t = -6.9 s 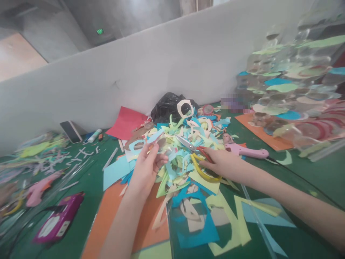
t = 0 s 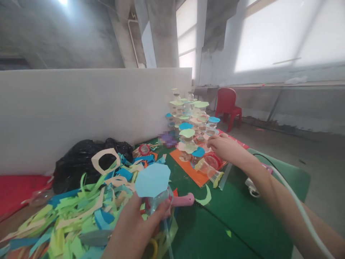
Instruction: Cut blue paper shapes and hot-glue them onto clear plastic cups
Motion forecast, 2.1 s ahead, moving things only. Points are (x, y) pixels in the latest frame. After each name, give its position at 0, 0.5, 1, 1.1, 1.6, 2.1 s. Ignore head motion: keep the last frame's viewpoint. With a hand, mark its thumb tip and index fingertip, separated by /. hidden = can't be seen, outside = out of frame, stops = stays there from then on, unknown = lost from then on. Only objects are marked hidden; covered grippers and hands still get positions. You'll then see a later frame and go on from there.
clear plastic cup piece topped with light blue paper: (155, 187) (149, 190) (148, 192) (147, 193) (146, 187) (140, 168)
small clear plastic cup: hidden hidden (207, 139) (205, 139) (173, 179) (167, 189)
left hand: (167, 196)/(161, 196) (162, 201)/(155, 193) (160, 205)/(155, 196) (160, 205)/(154, 197) (160, 202)/(154, 200) (157, 177)/(151, 168)

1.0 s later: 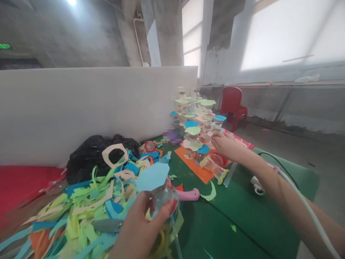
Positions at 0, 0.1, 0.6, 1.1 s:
clear plastic cup piece topped with light blue paper: (156, 184) (155, 185) (154, 180) (149, 162)
small clear plastic cup: (212, 137) (210, 137) (179, 174) (174, 183)
left hand: (168, 196)/(162, 189) (168, 197)/(162, 190) (168, 194)/(161, 193) (165, 170)/(158, 163)
right hand: (217, 145)/(213, 147) (218, 141)/(214, 144) (196, 189)/(183, 179) (182, 194)/(171, 191)

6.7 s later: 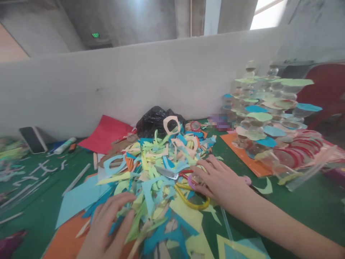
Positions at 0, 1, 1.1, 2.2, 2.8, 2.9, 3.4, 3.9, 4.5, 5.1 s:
small clear plastic cup: (195, 178) (179, 178) (181, 179) (182, 181) (186, 179) (185, 180) (177, 173) (176, 177) (182, 177) (183, 178)
purple cup lid film strip: (192, 182) hidden hidden (181, 187) hidden hidden hidden hidden (186, 174) (190, 176)
left hand: (131, 207)/(135, 198) (187, 190)/(179, 171) (188, 193)/(180, 174) (182, 200)/(181, 175) (182, 195)/(188, 180) (182, 194)/(188, 181) (176, 184)/(174, 170) (181, 188)/(179, 172) (183, 190)/(183, 177) (184, 194)/(184, 176)
right hand: (198, 181)/(195, 174) (179, 170)/(177, 171) (179, 174)/(177, 175) (184, 172)/(185, 184) (184, 171)/(184, 176) (183, 170)/(184, 176) (181, 171)/(178, 177) (176, 175)/(172, 176) (182, 165)/(178, 177) (189, 158)/(188, 164)

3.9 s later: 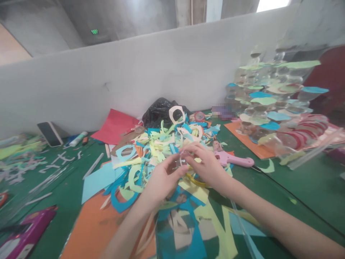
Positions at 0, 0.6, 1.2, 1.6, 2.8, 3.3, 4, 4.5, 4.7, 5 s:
small clear plastic cup: (182, 163) (187, 162) (190, 162) (195, 169) (181, 161) (181, 166) (182, 165) (185, 164) (191, 166) (192, 166)
purple cup lid film strip: hidden (191, 160) (196, 160) (199, 165) hidden hidden hidden hidden hidden hidden
left hand: (188, 165)/(186, 154) (191, 165)/(189, 157) (192, 169)/(191, 155) (192, 175)/(192, 161) (189, 170)/(183, 152) (186, 174)/(185, 157) (189, 172)/(184, 157) (194, 169)/(186, 157) (197, 169)/(191, 158) (196, 170)/(191, 159)
right hand: (184, 155)/(180, 156) (189, 144)/(186, 155) (196, 138)/(194, 144) unknown

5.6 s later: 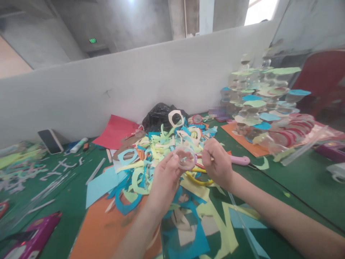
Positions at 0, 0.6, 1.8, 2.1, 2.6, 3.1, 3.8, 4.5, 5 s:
small clear plastic cup: (185, 158) (178, 159) (171, 154) (166, 155) (167, 153) (170, 155) (185, 160) (172, 155) (170, 153)
pink hot glue gun: (233, 159) (233, 159) (233, 159) (233, 159) (220, 152) (226, 142) (217, 149) (213, 157) (210, 158)
purple cup lid film strip: (196, 158) (191, 163) (206, 190) stops
left hand: (179, 152)/(185, 151) (168, 151)/(177, 152) (166, 151)/(169, 146) (158, 149)/(164, 144) (174, 158)/(166, 144) (177, 160)/(168, 149) (187, 167)/(181, 154) (177, 159)/(168, 149) (175, 157)/(164, 147)
right hand: (204, 151)/(209, 163) (200, 179)/(201, 190) (197, 158)/(201, 160) (223, 151)/(221, 151) (228, 154)/(224, 150) (214, 149)/(223, 159) (207, 155)/(218, 171) (205, 165)/(214, 180) (203, 166)/(219, 182)

